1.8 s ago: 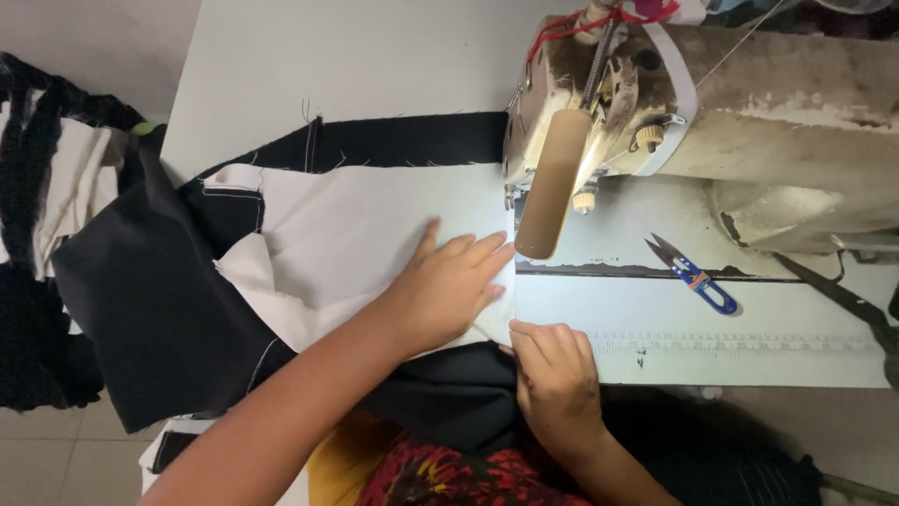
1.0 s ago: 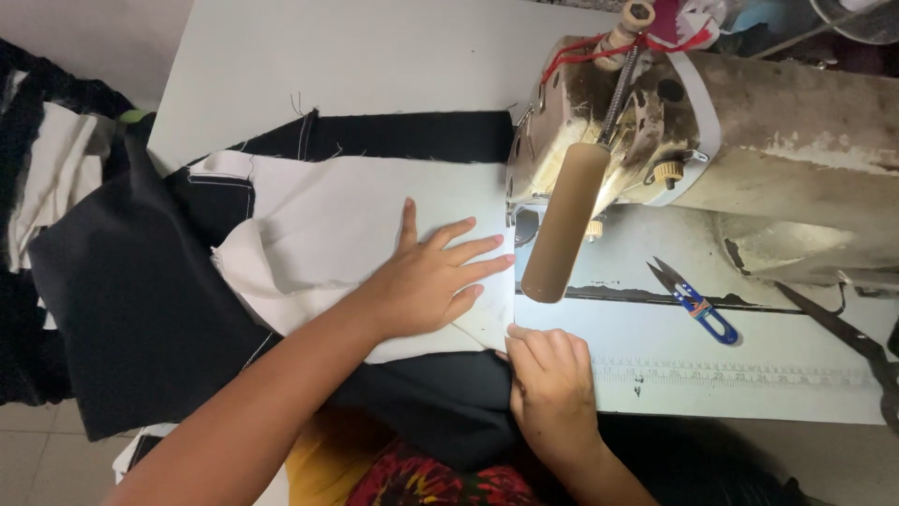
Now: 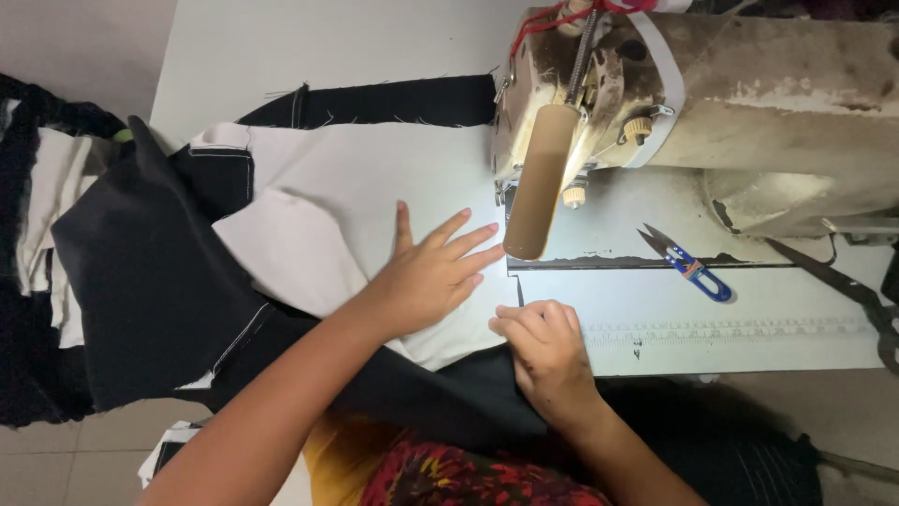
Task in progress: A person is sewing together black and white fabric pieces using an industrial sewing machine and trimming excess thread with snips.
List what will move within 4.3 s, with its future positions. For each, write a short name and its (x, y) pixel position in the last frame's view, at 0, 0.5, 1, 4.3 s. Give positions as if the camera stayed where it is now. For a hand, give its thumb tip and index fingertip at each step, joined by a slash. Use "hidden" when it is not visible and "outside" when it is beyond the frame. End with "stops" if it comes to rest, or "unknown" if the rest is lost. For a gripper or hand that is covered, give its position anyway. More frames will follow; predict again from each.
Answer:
black garment with white pocket linings: (288, 246) (289, 245) (288, 243) (326, 221)
left hand: (475, 277)/(502, 254) (486, 316)/(509, 281) (490, 320)/(509, 285) (533, 274)/(517, 231)
right hand: (520, 333)/(494, 324) (528, 330)/(505, 325) (526, 330)/(492, 325) (449, 106)/(439, 80)

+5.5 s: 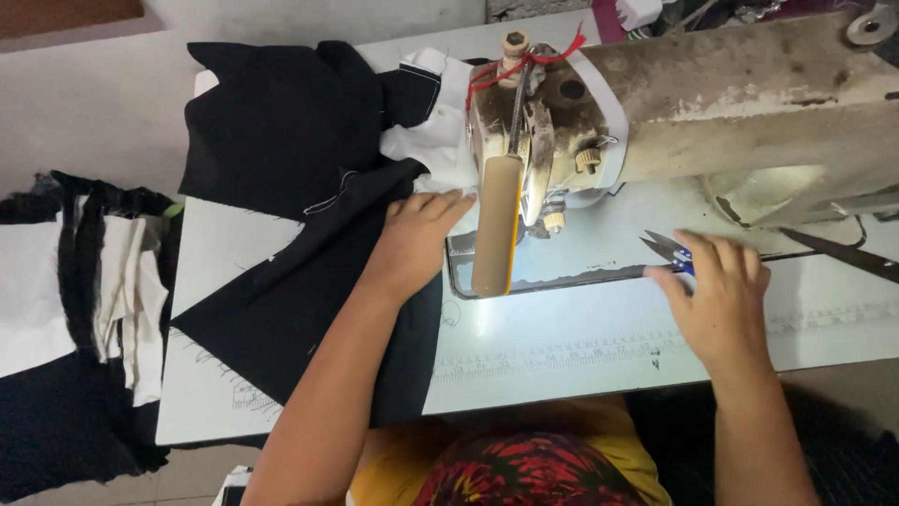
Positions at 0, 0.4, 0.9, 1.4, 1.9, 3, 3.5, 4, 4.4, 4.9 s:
black garment with white pocket linings: (337, 211) (327, 236) (341, 283) (313, 312) (388, 337) (175, 286) (236, 157) (324, 257) (343, 261) (366, 264)
blue thread snips: (684, 259) (653, 269) (536, 246) (669, 286) stops
left hand: (423, 238)/(471, 199) (453, 243)/(442, 224) (508, 293)/(481, 299) (362, 258)/(334, 272) (396, 300)/(386, 264) outside outside/(187, 5) (365, 389)/(363, 341) (352, 303)/(337, 291) (398, 309)/(391, 297)
right hand: (662, 263)/(676, 237) (656, 277)/(654, 260) (526, 258)/(538, 260) (481, 401)/(471, 386) (600, 321)/(589, 299) (312, 170)/(291, 148) (286, 113)/(324, 97) (487, 353)/(482, 305) (490, 347)/(482, 317) (508, 340)/(491, 319)

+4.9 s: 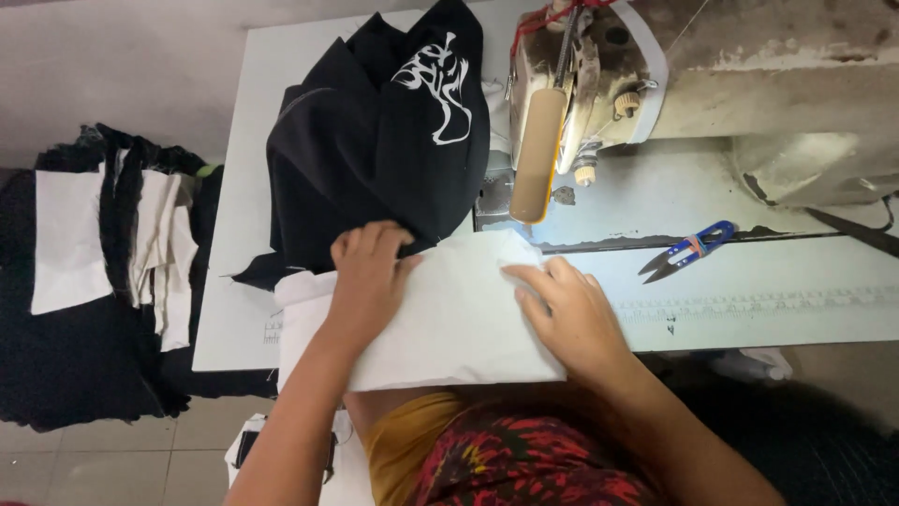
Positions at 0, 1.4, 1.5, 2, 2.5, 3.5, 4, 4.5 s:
black garment with white pocket linings: (393, 211) (392, 220) (392, 219) (389, 216) (381, 184) (382, 155) (378, 133) (370, 114)
left hand: (420, 257)/(414, 246) (470, 242)/(468, 244) (469, 242)/(467, 244) (525, 287)/(521, 246) (520, 258)/(520, 214) (511, 252)/(513, 215) (506, 205)/(506, 177) (493, 162)/(491, 132)
right hand: (523, 292)/(508, 273) (529, 270)/(524, 233) (530, 267)/(523, 233) (565, 246)/(529, 236) (566, 222)/(550, 219) (531, 286)/(522, 268) (538, 247)/(524, 228) (694, 261)/(667, 236)

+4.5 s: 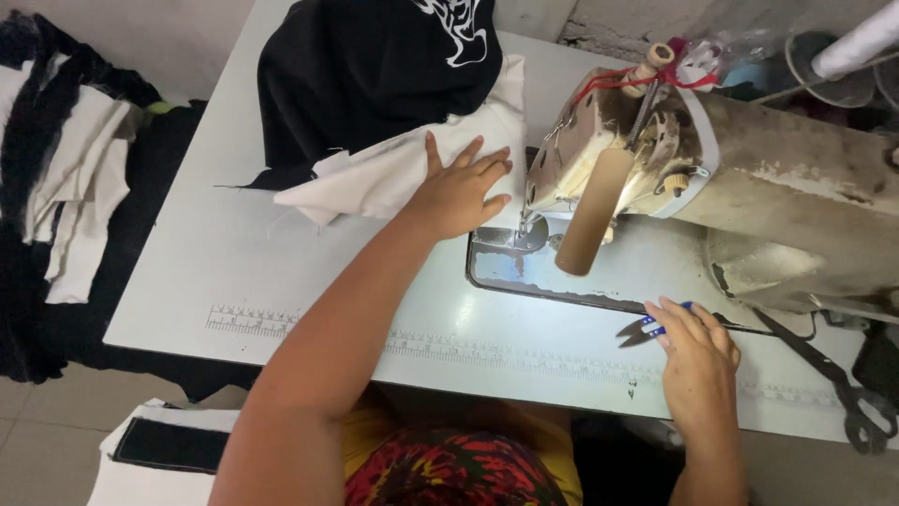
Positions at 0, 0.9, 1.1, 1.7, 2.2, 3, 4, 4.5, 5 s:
black garment with white pocket linings: (393, 112) (359, 200) (350, 207) (404, 210) (421, 228) (439, 247) (439, 261) (414, 252) (412, 234)
blue thread snips: (660, 323) (529, 245) (563, 260) (637, 308) stops
left hand: (506, 196)/(508, 166) (477, 245)/(435, 232) (460, 277)/(444, 247) (389, 217)/(382, 185) (336, 233)/(302, 201) (413, 330)/(436, 319) (463, 405)/(461, 337) (313, 303)/(296, 251) (469, 378)/(497, 353)
right hand: (666, 336)/(646, 306) (523, 259)/(539, 269) (560, 272)/(575, 269) (457, 282)/(456, 270) (466, 325)/(484, 312) (503, 296)/(496, 281) (522, 294)/(511, 290) (497, 324)/(503, 284) (516, 383)/(497, 330)

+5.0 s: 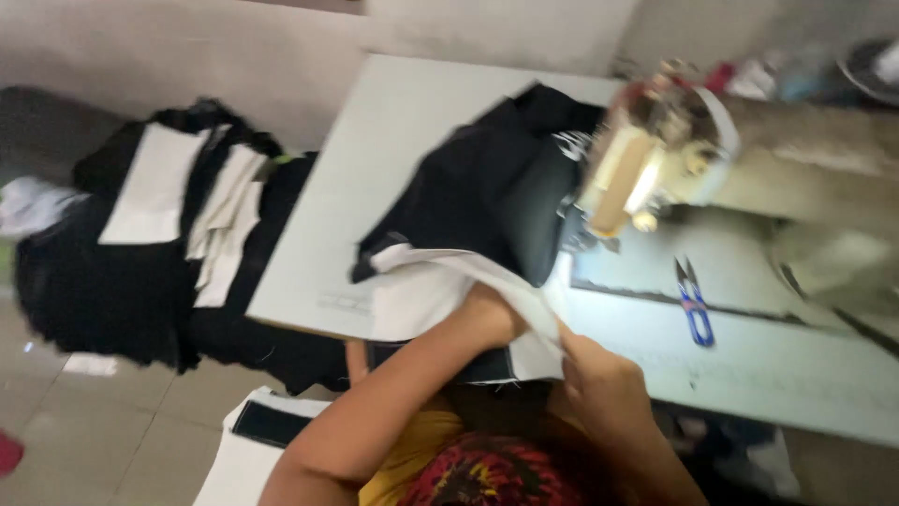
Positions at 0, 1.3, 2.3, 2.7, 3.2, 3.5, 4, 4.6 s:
black garment with white pocket linings: (478, 239) (470, 216) (477, 218) (476, 220) (479, 219) (477, 217) (471, 215) (482, 182)
left hand: (525, 363)/(551, 342) (475, 341)/(489, 338) (503, 311)/(514, 318) (517, 298)/(518, 305) (545, 344)/(512, 318) (549, 346)/(532, 313) (537, 321)/(563, 308) (550, 272)/(566, 271)
right hand: (570, 375)/(551, 323) (568, 324)/(561, 291) (580, 342)/(572, 311) (578, 346)/(570, 312) (582, 345)/(572, 323) (578, 351)/(577, 331) (595, 361)/(569, 338) (597, 308)/(574, 299)

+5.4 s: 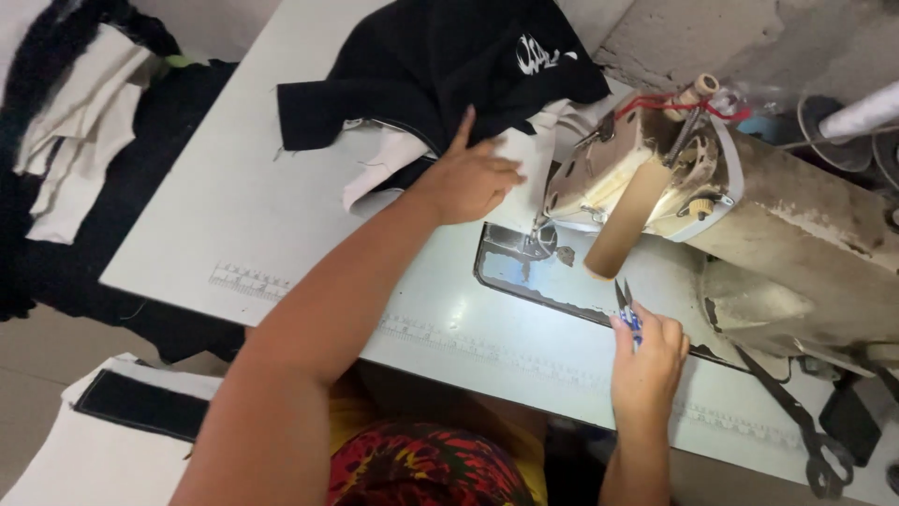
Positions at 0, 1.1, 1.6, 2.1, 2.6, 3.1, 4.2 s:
black garment with white pocket linings: (442, 98) (314, 219) (371, 188) (382, 179) (380, 204) (401, 199) (417, 204)
blue thread snips: (632, 320) (605, 298) stops
left hand: (509, 190)/(516, 185) (410, 274)/(417, 234) (376, 131)/(384, 96) (308, 90)/(386, 33) (479, 187)/(495, 161) (503, 295)/(487, 264) (520, 302)/(514, 281)
right hand: (620, 318)/(636, 308) (583, 296)/(592, 293) (518, 288)/(503, 281) (449, 255)/(447, 213) (444, 256)/(444, 225) (454, 349)/(460, 306) (533, 396)/(513, 359)

